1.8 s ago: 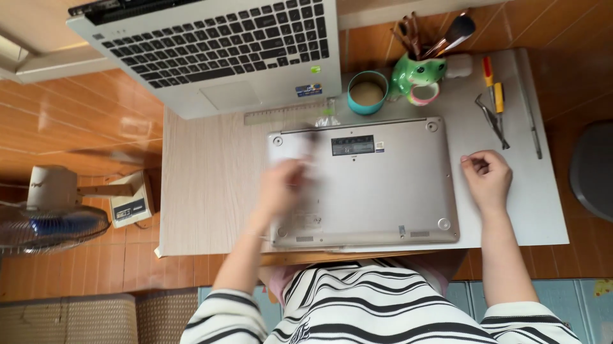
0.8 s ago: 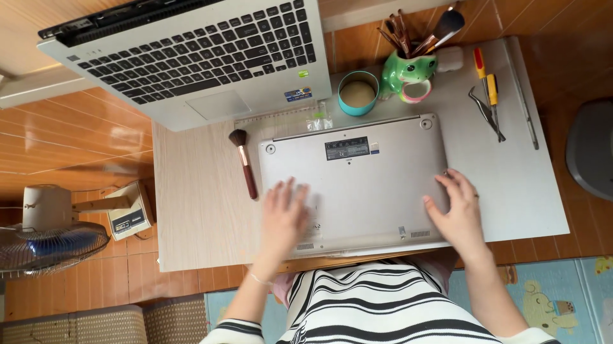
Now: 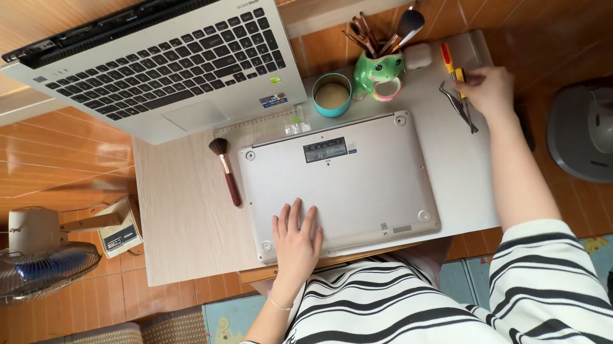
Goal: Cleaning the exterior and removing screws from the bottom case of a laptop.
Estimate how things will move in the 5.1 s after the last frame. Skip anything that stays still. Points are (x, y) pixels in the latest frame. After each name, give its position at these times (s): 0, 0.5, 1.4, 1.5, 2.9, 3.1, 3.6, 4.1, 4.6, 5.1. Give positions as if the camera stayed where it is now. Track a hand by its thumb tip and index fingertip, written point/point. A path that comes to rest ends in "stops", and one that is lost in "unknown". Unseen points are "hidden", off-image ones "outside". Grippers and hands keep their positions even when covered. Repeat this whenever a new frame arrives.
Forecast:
red and yellow screwdriver: (450, 67) (449, 66) (379, 212) (358, 216) (243, 198) (252, 199) (235, 190) (226, 183) (226, 184) (221, 188)
left hand: (317, 229)/(312, 208) (318, 228)/(313, 208) (342, 222)/(359, 202) (351, 234)/(364, 208) (251, 203)/(244, 193) (259, 204)/(249, 195) (254, 188)/(249, 193) (252, 181)/(242, 187) (253, 182)/(243, 188) (250, 183)/(238, 192)
right hand: (453, 85)/(468, 76) (447, 65)/(464, 55) (389, 211)/(391, 211) (368, 233)/(359, 225) (410, 153)/(428, 127) (411, 147)/(430, 125) (416, 135)/(422, 123) (413, 134)/(409, 120) (361, 107)/(356, 94) (337, 87)/(325, 84)

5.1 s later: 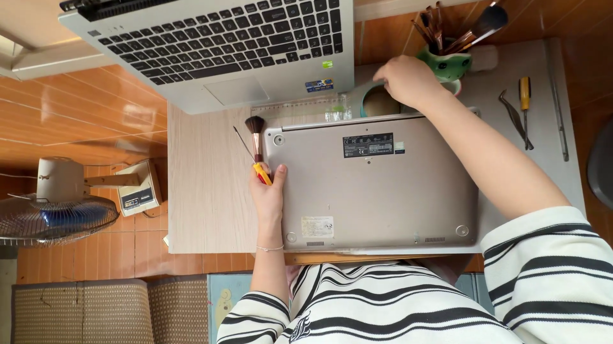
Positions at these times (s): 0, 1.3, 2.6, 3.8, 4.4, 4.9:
silver laptop with bottom case label: (372, 183) (382, 167) (388, 173) stops
red and yellow screwdriver: (258, 166) (261, 156) (253, 154) (373, 152) hidden hidden
left hand: (283, 166)/(270, 173) (288, 154)/(274, 159) (268, 155)/(260, 152) (355, 183)/(361, 158) (380, 180)/(378, 167) (393, 175)/(391, 168)
right hand: (388, 82)/(376, 76) (377, 124)/(397, 111) (354, 240)/(349, 208) (356, 241)/(357, 212) (361, 241)/(366, 213) (361, 240)/(361, 211)

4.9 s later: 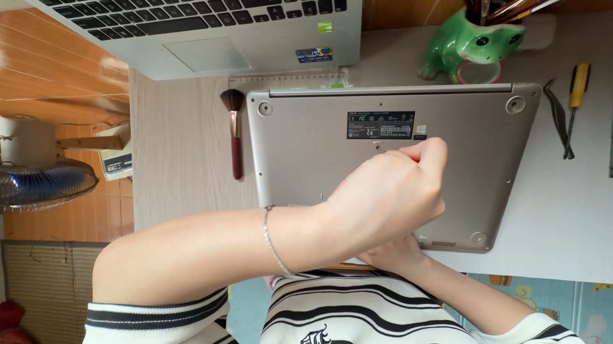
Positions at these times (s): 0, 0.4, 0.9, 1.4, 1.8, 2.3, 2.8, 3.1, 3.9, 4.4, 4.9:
red and yellow screwdriver: hidden hidden hidden hidden hidden hidden hidden (371, 155) (265, 95) (279, 81) (295, 80)
left hand: (387, 182)/(386, 172) (393, 187)/(400, 167) (399, 183)/(406, 162) (402, 169)/(400, 156) (394, 174)/(397, 158) (383, 173)/(383, 166) (355, 182)/(362, 151) (351, 179)/(346, 170) (272, 113)/(261, 92) (282, 98)/(273, 74) (294, 99)/(287, 73)

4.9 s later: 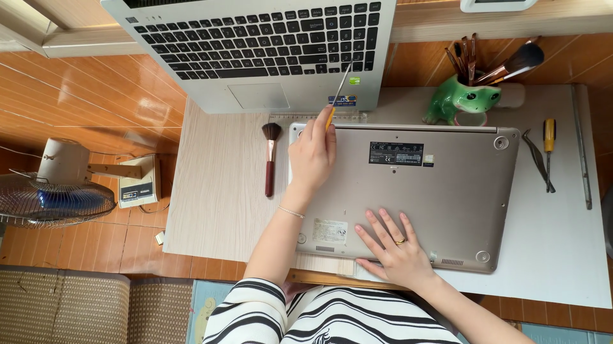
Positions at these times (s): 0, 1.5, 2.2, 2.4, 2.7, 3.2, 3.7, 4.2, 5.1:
red and yellow screwdriver: (332, 111) (374, 153) (381, 171) (384, 169) (395, 168) hidden hidden hidden hidden
left hand: (330, 125)/(328, 105) (372, 159)/(366, 140) (365, 188)/(374, 175) (366, 187)/(376, 174) (370, 189)/(380, 173) (392, 198)/(395, 188) (401, 182)/(401, 178) (408, 183)/(407, 178) (390, 184)/(391, 179)

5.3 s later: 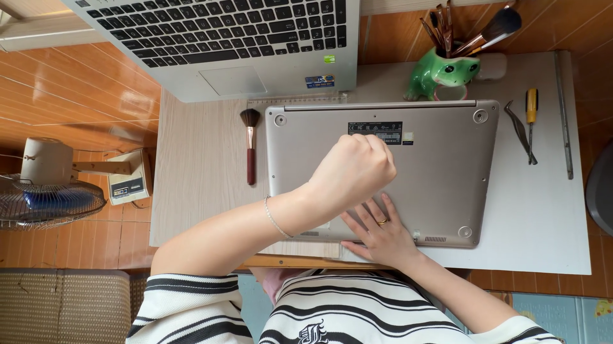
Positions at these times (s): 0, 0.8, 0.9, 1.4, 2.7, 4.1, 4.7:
red and yellow screwdriver: hidden (361, 162) (368, 164) (370, 168) (378, 160) (347, 152) (354, 152)
left hand: (357, 166)/(358, 161) (359, 162)/(357, 152) (363, 164)/(366, 153) (360, 161)/(370, 152) (367, 160)/(365, 151) (329, 165)/(339, 149) (332, 168)/(339, 153)

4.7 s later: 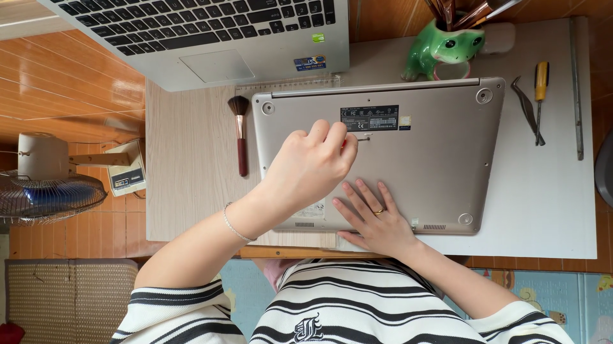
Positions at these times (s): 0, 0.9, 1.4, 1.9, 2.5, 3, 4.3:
red and yellow screwdriver: (352, 140) (357, 144) (360, 146) (225, 166) (223, 179) (229, 181) (229, 181)
dark curved tweezers: (528, 110) (528, 110) (528, 110) (528, 110) (528, 110) (550, 141) (400, 127)
left hand: (329, 158)/(336, 141) (336, 152)/(336, 145) (358, 150)/(358, 132) (237, 168)/(230, 162) (224, 178)/(207, 178) (522, 127)/(521, 125) (404, 143)/(407, 132)

